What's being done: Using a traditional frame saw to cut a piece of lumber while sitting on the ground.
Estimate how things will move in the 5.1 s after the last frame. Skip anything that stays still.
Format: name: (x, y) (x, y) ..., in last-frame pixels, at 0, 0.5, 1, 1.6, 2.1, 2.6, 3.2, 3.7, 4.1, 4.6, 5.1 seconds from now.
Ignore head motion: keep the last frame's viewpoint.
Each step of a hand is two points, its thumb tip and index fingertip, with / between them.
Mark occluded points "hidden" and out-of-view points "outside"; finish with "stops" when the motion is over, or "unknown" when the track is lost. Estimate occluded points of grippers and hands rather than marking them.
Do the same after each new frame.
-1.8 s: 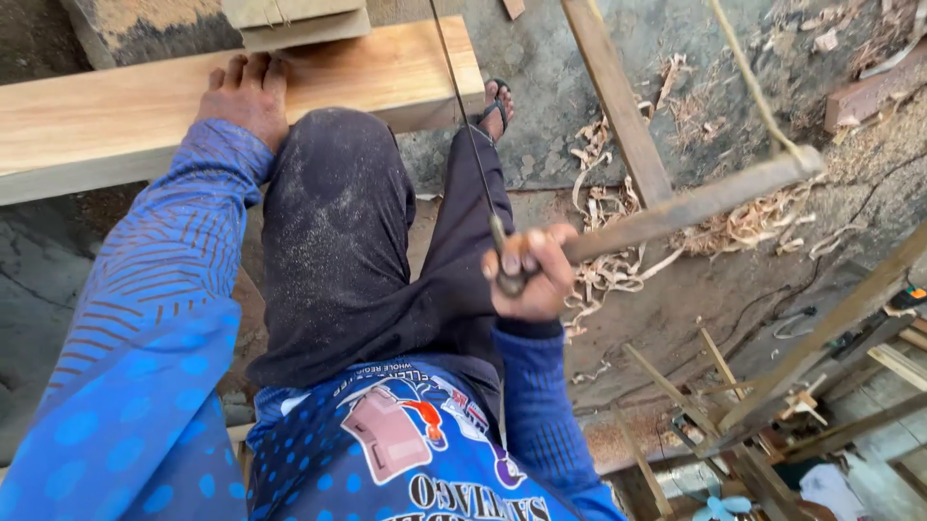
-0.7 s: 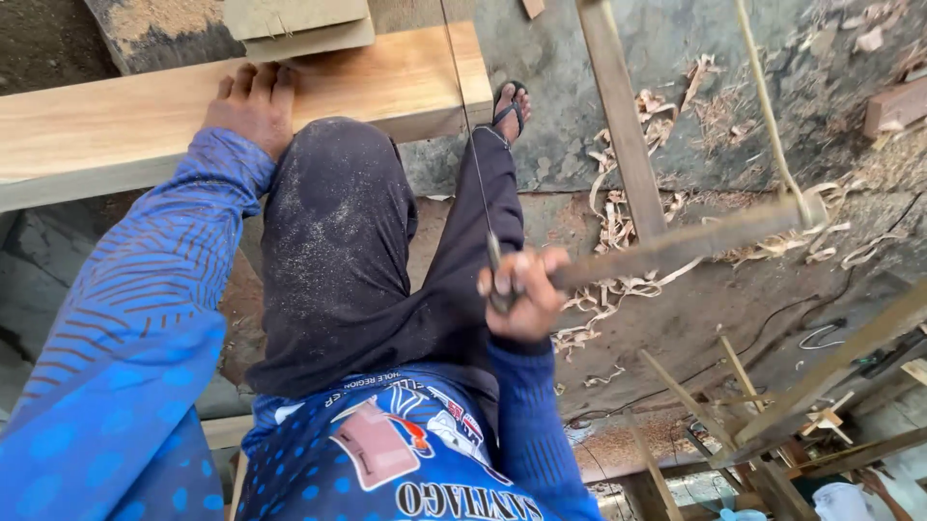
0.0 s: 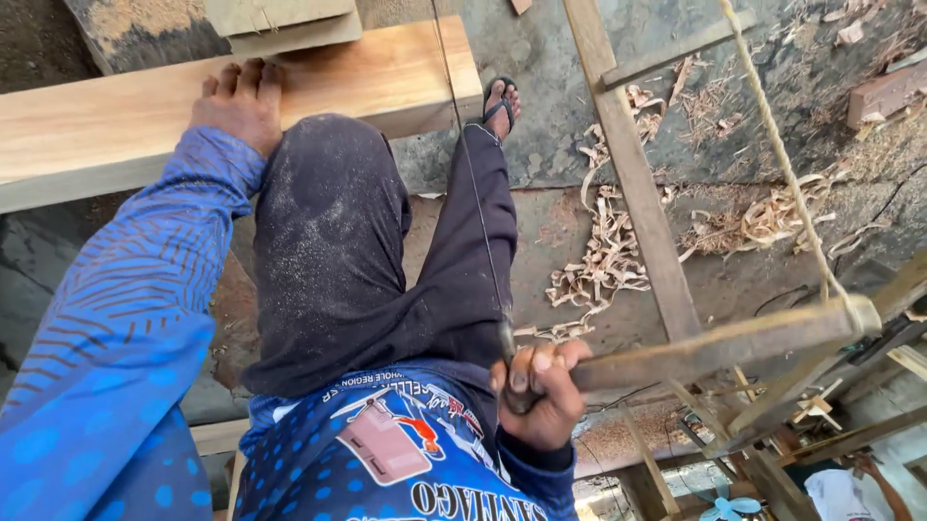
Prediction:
wooden frame saw: (652, 239) (603, 94) (612, 92) (598, 109) (581, 139) (596, 130) (598, 126) (618, 216) (617, 202) (630, 207) (630, 167)
left hand: (272, 94)/(265, 69) (285, 111)/(274, 74) (278, 100)/(271, 61) (285, 107)/(276, 78) (291, 107)/(289, 81) (292, 116)/(288, 84) (287, 115)/(289, 81) (282, 125)/(292, 85) (289, 112)/(291, 81) (310, 101)/(293, 66) (305, 101)/(292, 63)
right hand: (537, 343)/(557, 346) (503, 190)/(520, 203) (513, 206)/(530, 216) (510, 196)/(523, 207) (505, 205)/(510, 219) (512, 206)/(521, 220) (508, 199)/(519, 213) (521, 298)/(535, 304) (528, 282)/(541, 294) (532, 294)/(547, 301) (529, 267)/(545, 273)

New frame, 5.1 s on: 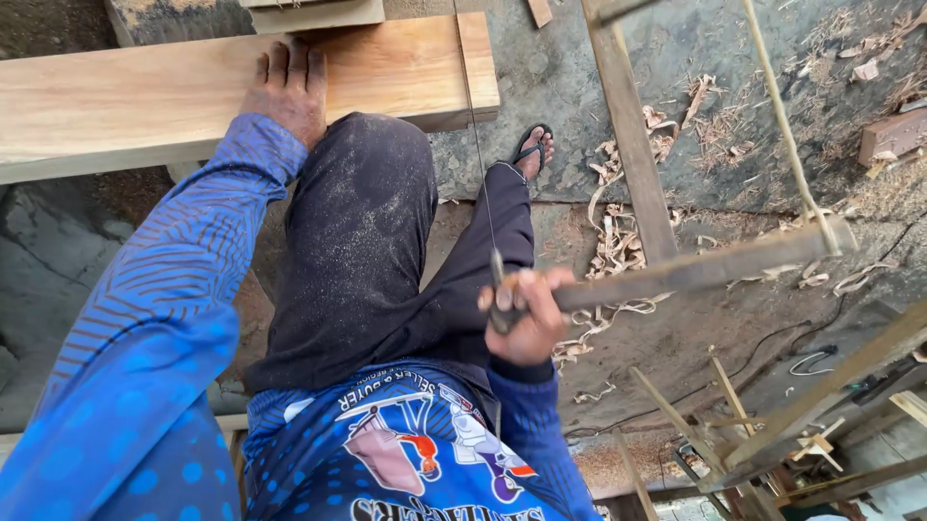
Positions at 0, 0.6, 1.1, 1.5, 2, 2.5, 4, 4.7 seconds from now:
wooden frame saw: (640, 177) (650, 240) (610, 69) (651, 227) (649, 186) (624, 95) (624, 91) (616, 94)
right hand: (532, 273)/(548, 280) (541, 341)/(556, 346) (507, 159)/(521, 172) (543, 332)/(558, 339) (532, 288)/(549, 295) (517, 192)/(528, 207) (522, 191)/(530, 205) (522, 183)/(533, 201)

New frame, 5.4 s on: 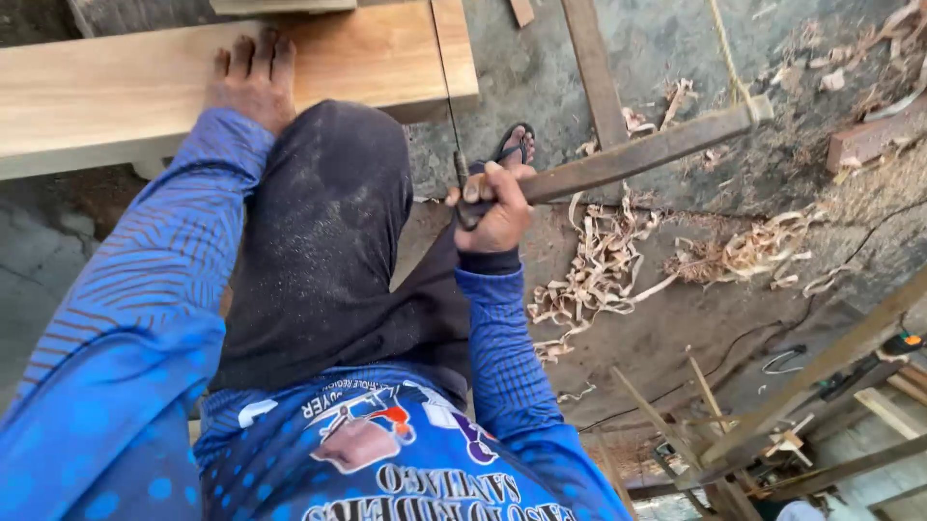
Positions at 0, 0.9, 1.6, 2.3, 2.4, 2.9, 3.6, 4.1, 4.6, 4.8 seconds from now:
wooden frame saw: (598, 84) (617, 126) (593, 72) (603, 86) (631, 161) (606, 65) (604, 110) (605, 63) (645, 173) (609, 81)
left hand: (297, 99)/(285, 59) (294, 103)/(289, 74) (298, 110)/(296, 76) (302, 84)/(294, 42) (305, 104)/(297, 64) (313, 90)/(291, 37) (312, 111)/(297, 70) (301, 96)/(299, 63) (293, 96)/(291, 68) (297, 103)/(294, 74)
right hand: (496, 180)/(505, 199) (510, 226)/(519, 239) (497, 178)/(514, 193) (506, 186)/(515, 205) (528, 271)/(539, 289) (507, 172)/(518, 190) (510, 199)/(519, 219) (518, 175)/(527, 193) (543, 282)/(552, 300) (527, 181)/(535, 200)

